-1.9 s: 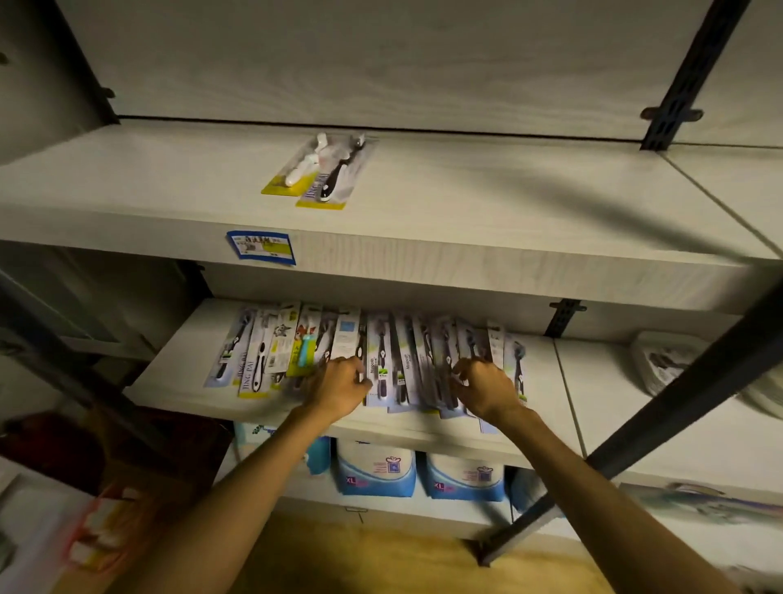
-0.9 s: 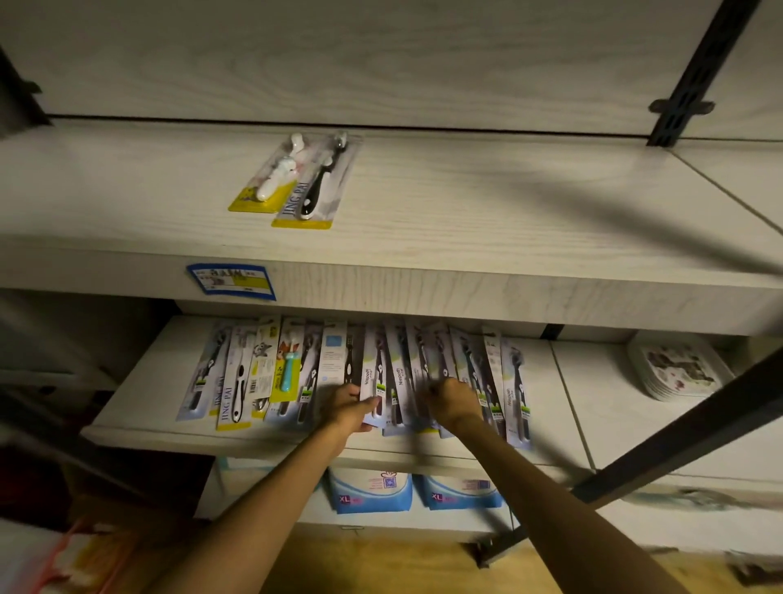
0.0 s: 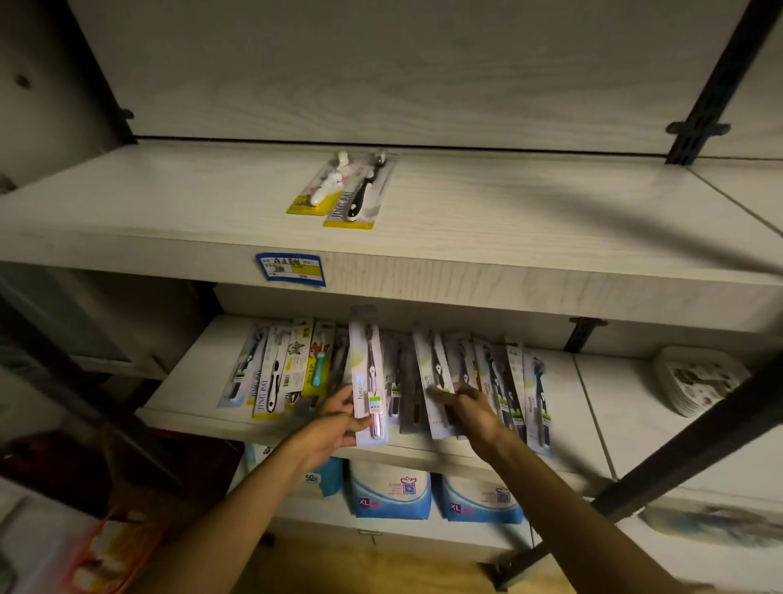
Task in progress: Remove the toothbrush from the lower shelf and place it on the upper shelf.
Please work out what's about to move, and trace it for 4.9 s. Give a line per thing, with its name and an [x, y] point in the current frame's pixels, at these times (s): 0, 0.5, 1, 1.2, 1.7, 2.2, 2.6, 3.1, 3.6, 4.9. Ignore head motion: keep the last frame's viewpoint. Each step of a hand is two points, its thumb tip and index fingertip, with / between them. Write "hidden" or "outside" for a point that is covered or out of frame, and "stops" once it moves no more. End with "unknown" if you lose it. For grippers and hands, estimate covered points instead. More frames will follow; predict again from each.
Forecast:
purple toothbrush pack: [368, 380] [359, 419] [422, 483] [492, 494] outside outside outside outside outside outside
brown toothbrush pack: [434, 380] [431, 424] [515, 502] [596, 515] outside outside outside outside outside outside
left hand: [370, 425]/[371, 387] [355, 485]/[361, 432] [405, 575]/[421, 500] [458, 588]/[484, 511] outside outside outside outside outside outside
right hand: [431, 392]/[437, 398] [420, 465]/[423, 447] [502, 591]/[509, 558] outside/[588, 569] outside outside outside outside outside outside

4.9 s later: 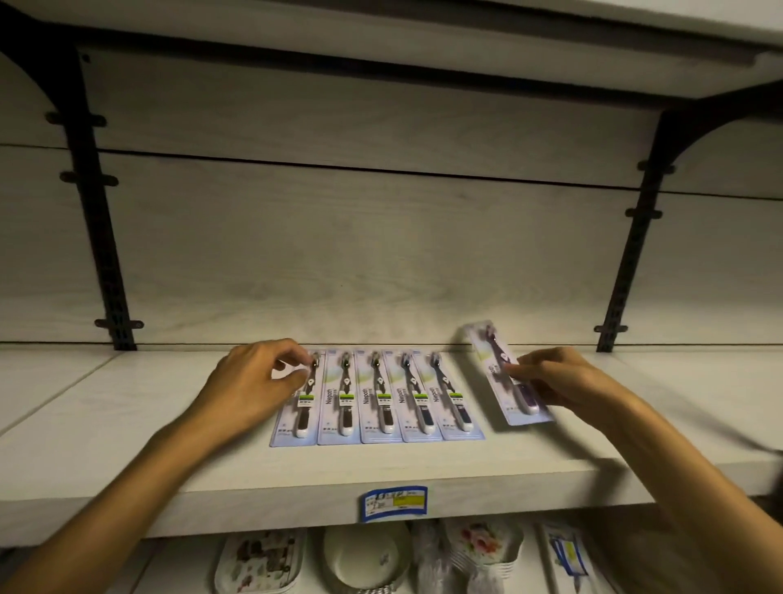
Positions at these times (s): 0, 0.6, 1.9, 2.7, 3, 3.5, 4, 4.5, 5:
purple toothbrush pack: [507, 374] [489, 393] [459, 396] stops
left hand: [307, 368]/[313, 365] [300, 386]/[309, 382] outside outside outside outside outside outside outside
right hand: [507, 373]/[509, 378] [484, 384]/[494, 394] outside outside outside outside outside outside outside

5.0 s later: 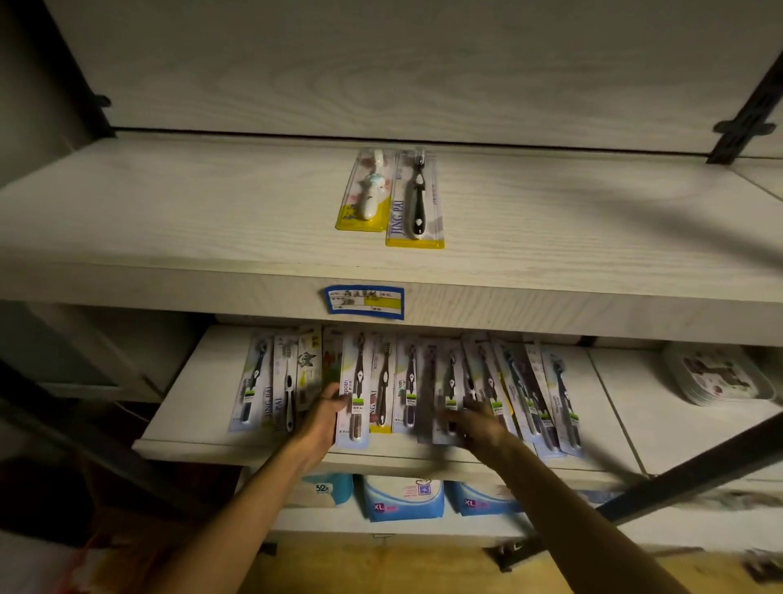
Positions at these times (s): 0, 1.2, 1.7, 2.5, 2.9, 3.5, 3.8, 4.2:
brown toothbrush pack: [356, 389] [519, 472] outside outside outside outside outside outside
dark green toothbrush pack: [449, 389] [591, 498] outside outside outside outside outside outside
left hand: [346, 401]/[357, 389] [508, 551]/[518, 496] outside outside outside outside outside outside
right hand: [439, 414]/[440, 410] [582, 589]/[563, 530] outside outside outside outside outside outside

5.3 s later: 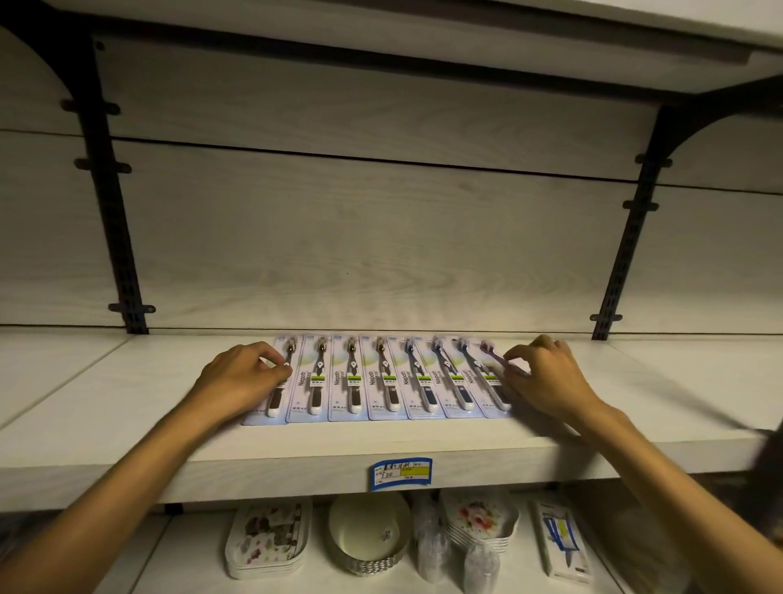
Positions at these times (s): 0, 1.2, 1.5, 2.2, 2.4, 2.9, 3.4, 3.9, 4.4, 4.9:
dark green toothbrush pack: [485, 377] [477, 392] [474, 398] hidden hidden hidden hidden hidden hidden hidden
left hand: [288, 361]/[288, 361] [282, 368]/[280, 328] [183, 428]/[194, 365] outside outside outside outside outside outside outside
right hand: [499, 366]/[505, 359] [440, 363]/[445, 338] [301, 410]/[313, 375] outside outside outside outside outside outside outside

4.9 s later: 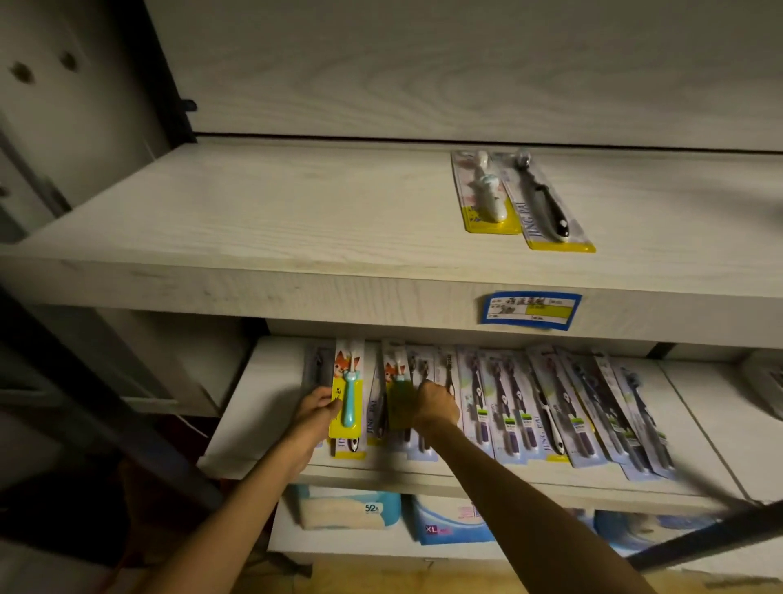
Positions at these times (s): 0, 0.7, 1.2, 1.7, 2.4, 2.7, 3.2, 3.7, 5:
teal fox toothbrush pack: [396, 385] [429, 405] [463, 473] [508, 434] [452, 203] [441, 190] [428, 194] [430, 189] [440, 189]
teal fox toothbrush pack: [347, 388] [368, 400] [379, 459] [355, 354] [381, 188] [373, 193] [375, 193] [391, 189] [390, 188]
left hand: [340, 402]/[346, 397] [358, 414]/[358, 403] [362, 518]/[374, 492] [342, 479]/[350, 451] [372, 184]/[377, 175] [355, 191]/[357, 184] [373, 198]/[389, 177] [392, 192]/[407, 173] [399, 441]/[407, 418]
right hand: [404, 407]/[418, 401] [438, 430]/[437, 424] [489, 564]/[469, 513] [556, 588]/[526, 514] [451, 196]/[478, 161] [436, 183]/[453, 171] [430, 194]/[435, 181] [430, 189]/[440, 185] [503, 451]/[480, 417]

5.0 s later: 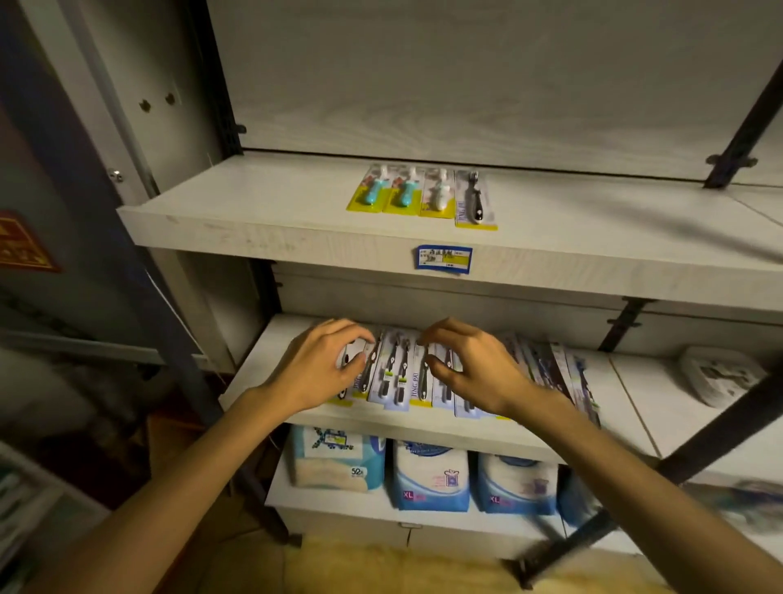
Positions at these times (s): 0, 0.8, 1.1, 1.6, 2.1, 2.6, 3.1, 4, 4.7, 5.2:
black-and-white toothbrush pack: [346, 367] [346, 367] [345, 361] [330, 356] [331, 352] [352, 367] [399, 403] [532, 192] [512, 206] [512, 204]
gray-brown toothbrush pack: [401, 371] [401, 371] [401, 371] [397, 361] [406, 360] [402, 374] [455, 415] [662, 218] [661, 176] [681, 178]
left hand: [364, 353]/[372, 340] [345, 370]/[326, 367] [350, 379]/[331, 377] [332, 373]/[324, 367] [334, 378]/[333, 361] [354, 397]/[349, 378] [400, 462]/[401, 436] [552, 217]/[541, 206] [539, 198]/[513, 196] [524, 193]/[507, 196]
right hand: [430, 358]/[421, 341] [398, 373]/[406, 364] [410, 375]/[418, 389] [395, 373]/[411, 389] [404, 371]/[406, 374] [406, 406]/[409, 396] [454, 466]/[453, 449] [639, 249]/[633, 242] [647, 195]/[639, 197] [660, 196]/[657, 197]

